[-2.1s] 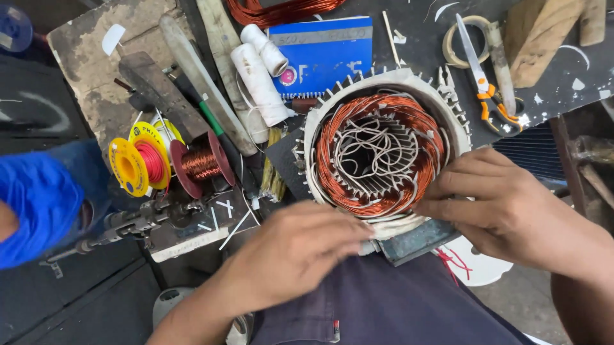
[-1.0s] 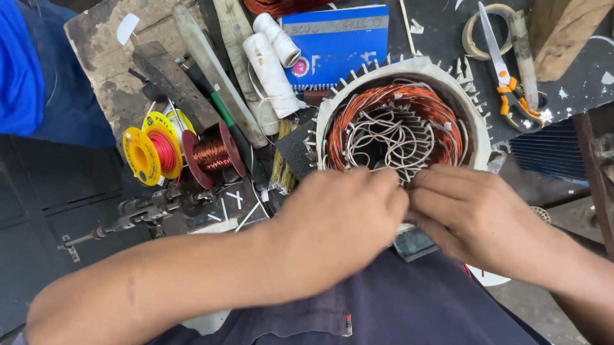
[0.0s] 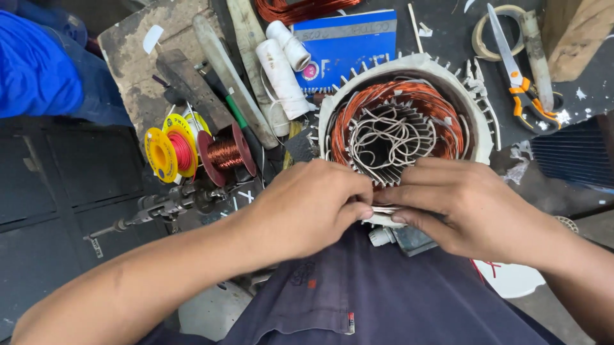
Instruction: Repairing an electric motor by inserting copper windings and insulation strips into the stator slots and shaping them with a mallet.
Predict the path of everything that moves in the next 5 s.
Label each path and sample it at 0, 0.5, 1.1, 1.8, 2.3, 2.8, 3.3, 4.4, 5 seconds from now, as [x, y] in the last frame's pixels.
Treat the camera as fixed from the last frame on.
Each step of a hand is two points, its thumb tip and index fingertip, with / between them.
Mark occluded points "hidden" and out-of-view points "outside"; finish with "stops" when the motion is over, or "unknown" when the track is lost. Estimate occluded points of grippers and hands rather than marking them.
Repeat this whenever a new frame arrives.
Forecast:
small finned motor stator with copper windings: [403, 144] [401, 140] [391, 139] [394, 139] [396, 141] [399, 138] [401, 138] [390, 140] [390, 140]
left hand: [368, 209]/[360, 209] [375, 214]/[366, 217] [377, 218]/[368, 224] [371, 209]/[361, 220] [368, 213]/[357, 224] [331, 182]/[337, 195] [345, 189]/[339, 198] [362, 213]/[368, 210] [382, 212]/[375, 205]
right hand: [394, 215]/[382, 208] [410, 218]/[401, 211] [443, 209]/[430, 193] [431, 224]/[418, 202] [409, 228]/[388, 212] [398, 237]/[374, 210] [401, 240]/[378, 213] [481, 186]/[459, 177] [449, 212]/[429, 191]

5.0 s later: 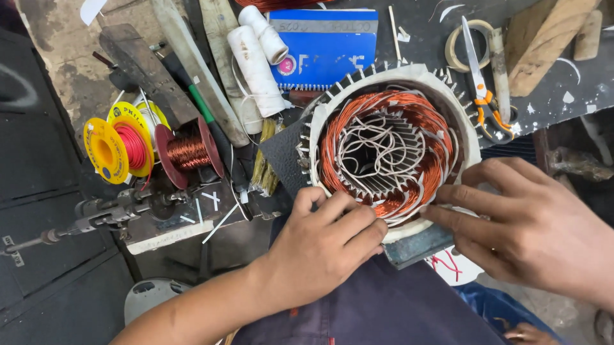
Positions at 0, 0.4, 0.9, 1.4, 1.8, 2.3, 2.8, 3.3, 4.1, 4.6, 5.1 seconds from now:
small finned motor stator with copper windings: [391, 156] [393, 156] [388, 160] [390, 161] [393, 161] [387, 163] [387, 158] [384, 165] [361, 157] [363, 148] [362, 144]
flat wooden stick tool: [500, 75] [500, 75] [500, 75] [500, 75] [500, 75] [500, 75] [500, 75] [500, 75] [500, 75] [500, 75] [497, 50]
left hand: [383, 233]/[377, 227] [378, 234]/[368, 228] [364, 237]/[351, 226] [342, 215]/[344, 225] [354, 226]/[344, 224] [336, 219]/[344, 227] [342, 246]/[300, 164] [347, 240]/[304, 162] [256, 190]/[240, 120] [314, 146]/[303, 97] [340, 127]/[335, 83]
right hand: [449, 233]/[429, 211] [445, 238]/[422, 211] [443, 228]/[425, 205] [413, 224]/[423, 218] [429, 214]/[398, 206] [425, 209]/[417, 202] [354, 218]/[382, 208] [377, 198]/[387, 184] [438, 231]/[453, 182] [523, 180]/[515, 169] [490, 80]/[504, 65]

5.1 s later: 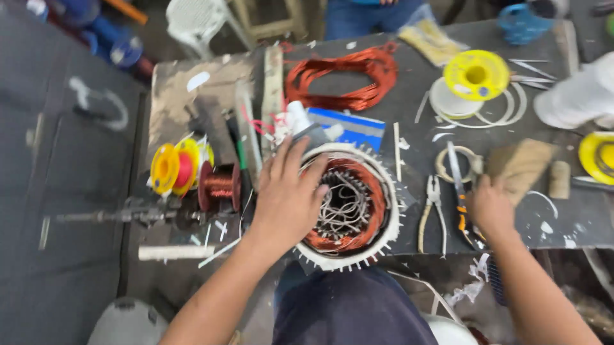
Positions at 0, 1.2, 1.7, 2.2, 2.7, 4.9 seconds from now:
small finned motor stator with copper windings: [341, 206] [353, 213] [353, 202] [357, 211] [353, 204] [357, 204]
flat wooden stick tool: [477, 172] [382, 150] [369, 173] [377, 194] hidden [406, 171]
left hand: [323, 186]/[325, 157] [320, 184]/[349, 154] [328, 159]/[335, 150] [331, 162]/[333, 154] [324, 152]/[323, 152] [341, 170]/[356, 159]
right hand: [471, 194]/[484, 185] [351, 162]/[361, 182] [341, 174]/[358, 187] [355, 185]/[372, 210] [339, 143]/[366, 171] [452, 193]/[444, 200]

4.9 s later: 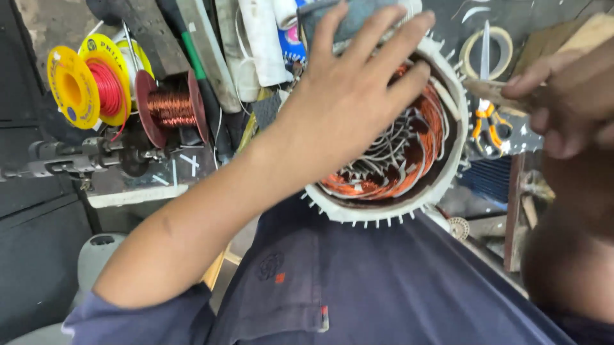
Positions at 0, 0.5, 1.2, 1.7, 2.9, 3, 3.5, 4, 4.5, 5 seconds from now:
small finned motor stator with copper windings: [386, 134] [386, 136] [381, 136] [379, 133] [383, 137] [382, 137] [384, 138] [390, 135] [388, 136] [363, 128]
flat wooden stick tool: [508, 96] [556, 178] [556, 213] [552, 185] [549, 145] [555, 147] [545, 179] [530, 226] [533, 242] [526, 124]
left hand: [377, 90]/[409, 73] [379, 91]/[421, 74] [402, 95]/[425, 97] [421, 104]/[436, 109] [415, 108]/[440, 110] [417, 110]/[429, 112] [417, 115]/[433, 112] [413, 114]/[435, 106] [418, 113]/[435, 109] [363, 72]/[416, 57]
right hand: [609, 142]/[559, 142] [487, 162]/[476, 158] [511, 204]/[503, 189] [518, 178]/[512, 179] [510, 186]/[508, 171] [517, 157]/[505, 162] [489, 216]/[492, 199] [447, 264]/[466, 234] [454, 235]/[464, 236] outside

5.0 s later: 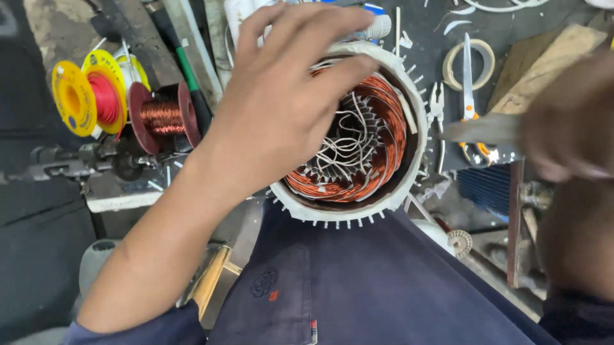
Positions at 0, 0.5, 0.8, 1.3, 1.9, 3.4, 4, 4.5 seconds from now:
flat wooden stick tool: [499, 129] [521, 53] [446, 77] [457, 136] [439, 121] [439, 121] [439, 121] hidden
left hand: [318, 79]/[362, 65] [252, 230]/[228, 192] [312, 206]/[242, 157] [308, 249]/[304, 193] outside [335, 286]/[317, 284] [454, 325]/[441, 326] outside
right hand: [591, 138]/[599, 164] [524, 47]/[498, 26] [460, 100]/[449, 67] [459, 163]/[456, 151] [375, 321]/[375, 309] outside outside outside

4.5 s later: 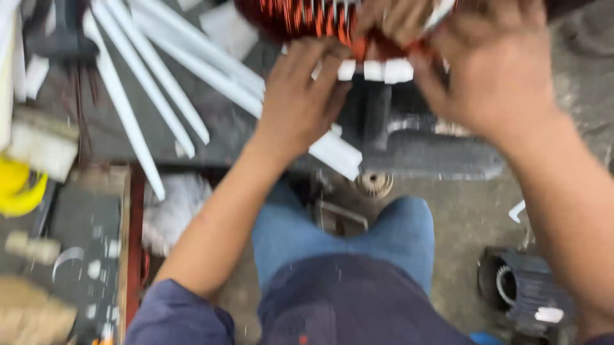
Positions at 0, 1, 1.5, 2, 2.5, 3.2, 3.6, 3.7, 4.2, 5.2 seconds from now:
black mallet with taped handle: [422, 125] [422, 125] [422, 125] [422, 125] [422, 125] [422, 125] [422, 125] [422, 125] [444, 129] [480, 61]
left hand: [342, 79]/[344, 46] [361, 46]/[360, 20] [352, 45]/[370, 31] [404, 71]/[388, 58] [407, 64]/[386, 54] [421, 45]/[408, 35] [421, 49]/[394, 44] [422, 48]/[396, 42] [427, 49]/[432, 46] [413, 70]/[431, 51]
right hand: [406, 49]/[439, 42] [389, 65]/[415, 81] [401, 65]/[425, 71] [435, 79]/[476, 41] [431, 49]/[471, 45] unknown

